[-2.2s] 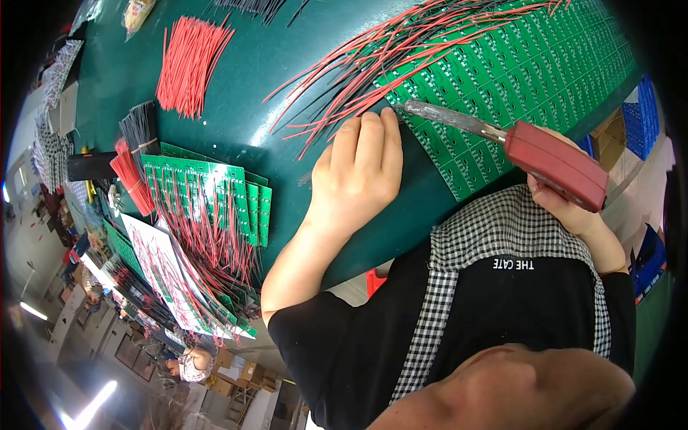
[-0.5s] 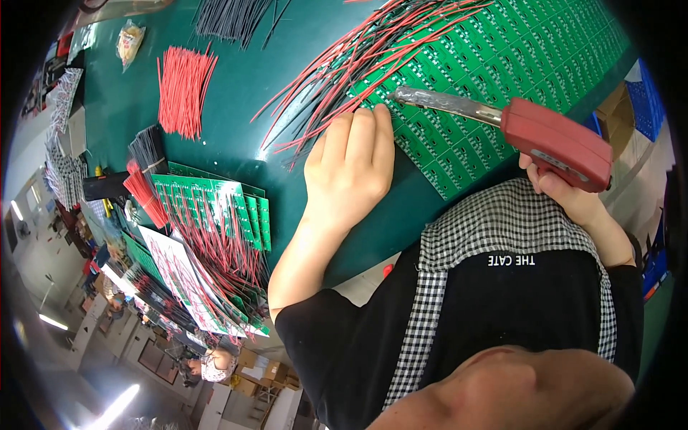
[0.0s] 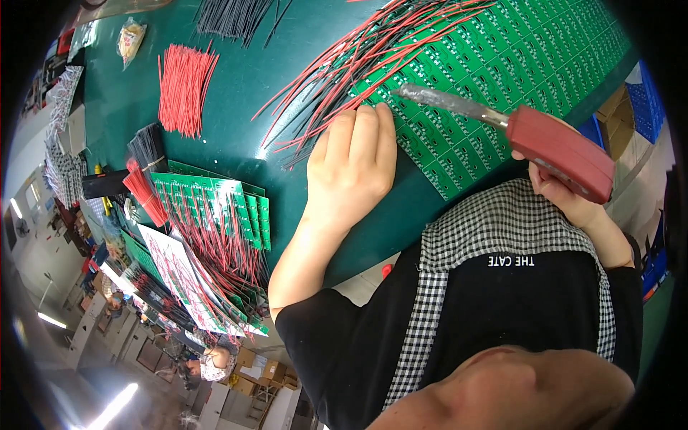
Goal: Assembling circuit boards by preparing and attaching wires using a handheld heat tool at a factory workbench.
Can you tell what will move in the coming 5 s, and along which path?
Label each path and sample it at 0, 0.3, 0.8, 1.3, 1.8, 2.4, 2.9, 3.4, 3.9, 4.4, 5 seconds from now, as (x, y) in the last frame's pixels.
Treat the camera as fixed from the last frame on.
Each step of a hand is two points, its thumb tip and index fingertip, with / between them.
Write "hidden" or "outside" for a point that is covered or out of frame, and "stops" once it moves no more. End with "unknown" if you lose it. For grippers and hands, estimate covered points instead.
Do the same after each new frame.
red soldering gun: (540, 139) (543, 128) (542, 126) (555, 125) (534, 133) (552, 126) (552, 127) (545, 134) (555, 132) (565, 125) (554, 136)
left hand: (374, 132)/(376, 109) (375, 130)/(376, 108) (386, 117)/(391, 94) (384, 121)/(389, 95) (385, 121)/(388, 97) (383, 121)/(385, 97) (400, 113)/(407, 92) (396, 114)/(402, 91) (395, 114)/(399, 90) (408, 103)/(413, 82) (406, 107)/(416, 82)
right hand: (536, 189)/(524, 134) (542, 181)/(530, 141) (543, 180)/(532, 148) (551, 175)/(537, 137) (536, 181)/(531, 138) (545, 173)/(534, 133) (546, 175)/(538, 144) (543, 179)/(538, 125) (547, 178)/(541, 132) (559, 172)/(548, 135) (546, 179)/(545, 137)

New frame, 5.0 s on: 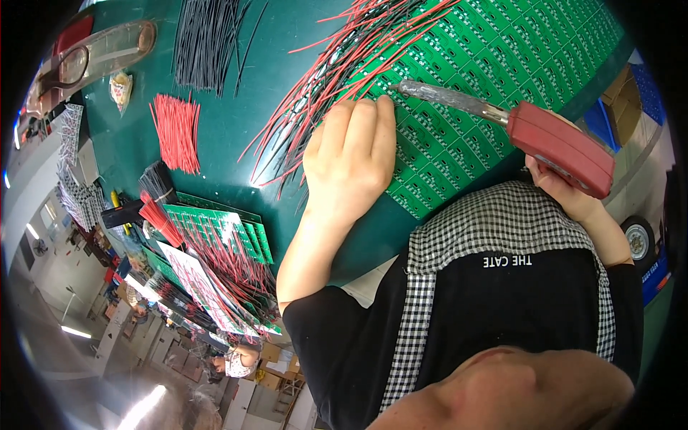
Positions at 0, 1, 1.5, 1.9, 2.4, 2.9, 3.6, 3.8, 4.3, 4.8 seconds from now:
red soldering gun: (539, 134) (550, 126) (550, 131) (545, 139) (554, 132) (557, 130) (551, 140) (558, 135) (548, 135) (549, 129)
left hand: (377, 125)/(382, 101) (383, 115)/(387, 89) (386, 113)/(391, 89) (387, 115)/(393, 90) (384, 115)/(391, 88) (390, 108)/(397, 80) stops
right hand: (532, 180)/(529, 136) (542, 173)/(531, 138) (541, 178)/(536, 146) (539, 179)/(535, 123) (546, 176)/(540, 128) (547, 175)/(539, 137) (541, 176)/(543, 117) (555, 179)/(544, 108) (543, 173)/(541, 109) (544, 174)/(537, 133)

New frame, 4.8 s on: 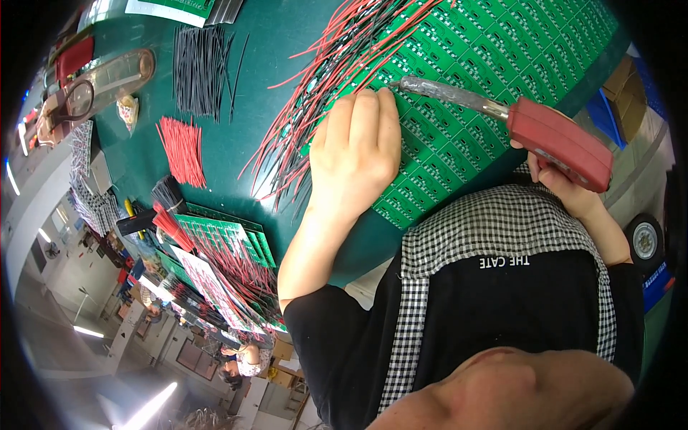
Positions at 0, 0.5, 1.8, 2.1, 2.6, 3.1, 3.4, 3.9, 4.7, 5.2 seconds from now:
red soldering gun: (539, 129) (563, 118) (563, 120) (560, 125) (561, 122) (555, 126) (550, 130) (551, 142) (558, 131) (551, 135)
right hand: (535, 175)/(527, 133) (559, 171)/(542, 118) (558, 170)/(547, 126) (555, 174)/(546, 131) (555, 171)/(544, 128) (549, 176)/(541, 143) (540, 179)/(536, 147) (538, 184)/(539, 120) (548, 178)/(542, 147) (544, 178)/(543, 138)

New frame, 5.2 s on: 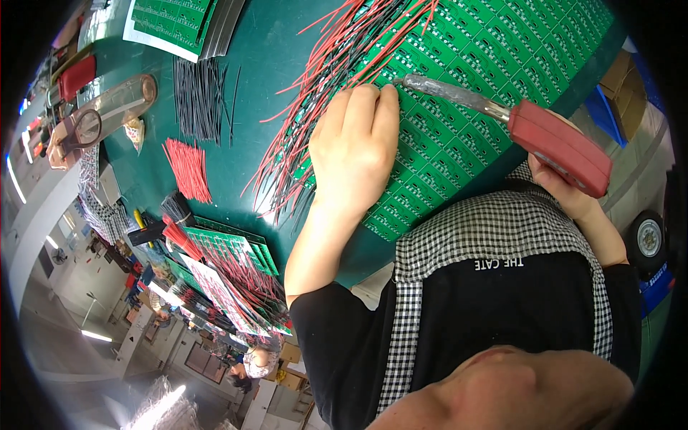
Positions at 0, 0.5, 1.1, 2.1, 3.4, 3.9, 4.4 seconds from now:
red soldering gun: (539, 134) (548, 129) (550, 125) (551, 140) (576, 135) (573, 133) (572, 130)
small bunch of black wires: hidden hidden hidden hidden hidden (196, 88) (186, 99)
left hand: (385, 113)/(387, 90) (383, 115)/(385, 91) (393, 85)/(388, 84) (399, 80)/(393, 80) (213, 92)/(210, 95) (196, 97)/(190, 89) (183, 98)/(182, 91)
right hand: (533, 177)/(530, 138) (539, 173)/(533, 130) (543, 170)/(532, 138) (537, 176)/(542, 114) (565, 173)/(562, 123) (565, 171)/(559, 122) (567, 167)/(560, 122)

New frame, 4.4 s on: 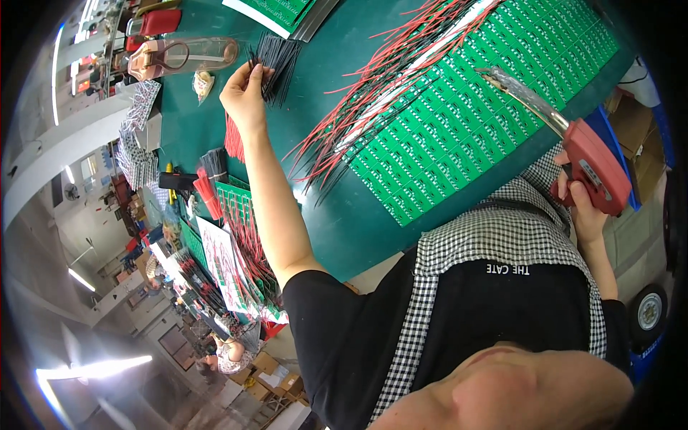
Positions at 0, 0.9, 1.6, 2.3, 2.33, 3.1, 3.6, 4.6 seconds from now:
red soldering gun: (582, 152) (584, 119) (572, 93) (549, 100) (547, 102) (563, 87) (582, 138) (576, 163)
small bunch of black wires: (259, 69) (451, 141) (494, 117) (503, 109) (502, 108) (522, 179) (522, 178) hidden
left hand: (257, 66)/(258, 61) (454, 122)/(463, 122) (497, 88)/(506, 90) (491, 76)/(494, 73) (491, 78)/(495, 73) (546, 158)/(551, 164) (543, 165)/(543, 174) (436, 106)/(450, 83)
right hand: (576, 183)/(572, 146) (570, 153)/(580, 106) (547, 145)/(554, 104) (521, 147)/(567, 87) (522, 150)/(566, 89) (547, 152)/(548, 115) (581, 162)/(592, 106) (563, 194)/(564, 141)

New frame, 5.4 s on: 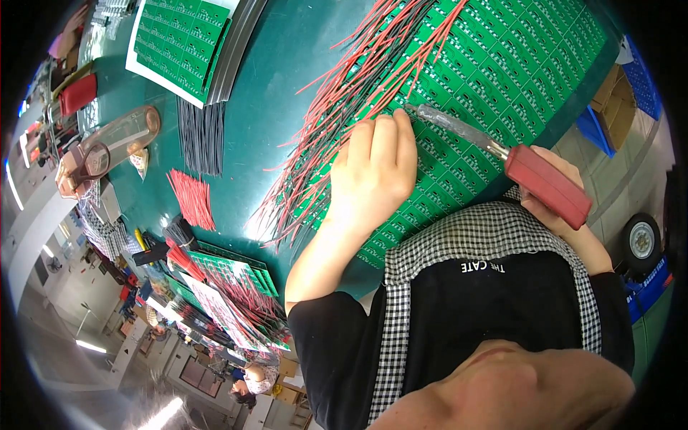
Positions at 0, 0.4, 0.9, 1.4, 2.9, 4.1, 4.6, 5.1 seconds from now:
red soldering gun: (532, 175) (539, 171) (548, 156) (540, 162) (553, 149) (559, 143) (550, 140) (566, 137)
left hand: (392, 137)/(395, 114) (392, 139)/(396, 115) (397, 129)/(408, 101) (401, 126)/(410, 100) (405, 115)/(415, 88) (410, 112)/(417, 84) (413, 103)/(422, 77) (412, 103)/(426, 76)
right hand: (518, 204)/(527, 146) (527, 207)/(530, 146) (537, 194)/(534, 129) (524, 195)/(534, 132) (545, 183)/(541, 120) (554, 179)/(548, 115) (546, 177)/(542, 113) (561, 177)/(552, 113)

